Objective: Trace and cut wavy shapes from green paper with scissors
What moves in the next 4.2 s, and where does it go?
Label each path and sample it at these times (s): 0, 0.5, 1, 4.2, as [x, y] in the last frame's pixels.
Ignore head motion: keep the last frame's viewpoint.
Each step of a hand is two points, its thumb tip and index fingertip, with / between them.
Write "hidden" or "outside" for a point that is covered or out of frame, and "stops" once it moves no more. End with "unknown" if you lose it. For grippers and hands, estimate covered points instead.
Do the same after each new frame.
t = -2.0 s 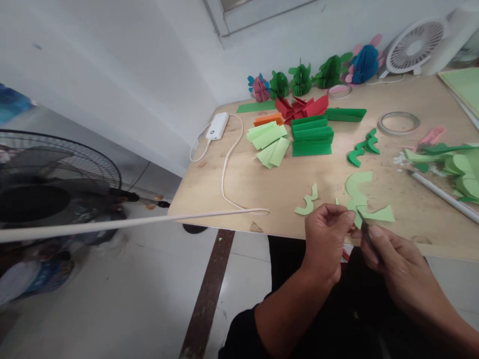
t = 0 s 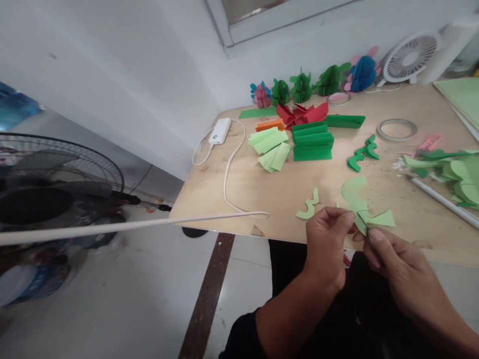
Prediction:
small dark scissors: [370, 239] [371, 241] [392, 234] hidden
light green wavy paper cutout: [356, 201] [354, 203] [356, 206] [324, 215]
left hand: [362, 209]/[349, 221] [361, 214]/[349, 223] [359, 214]/[349, 225] [318, 196]/[326, 201]
right hand: [366, 229]/[379, 265] [369, 233]/[377, 265] [387, 234]/[394, 262] unknown

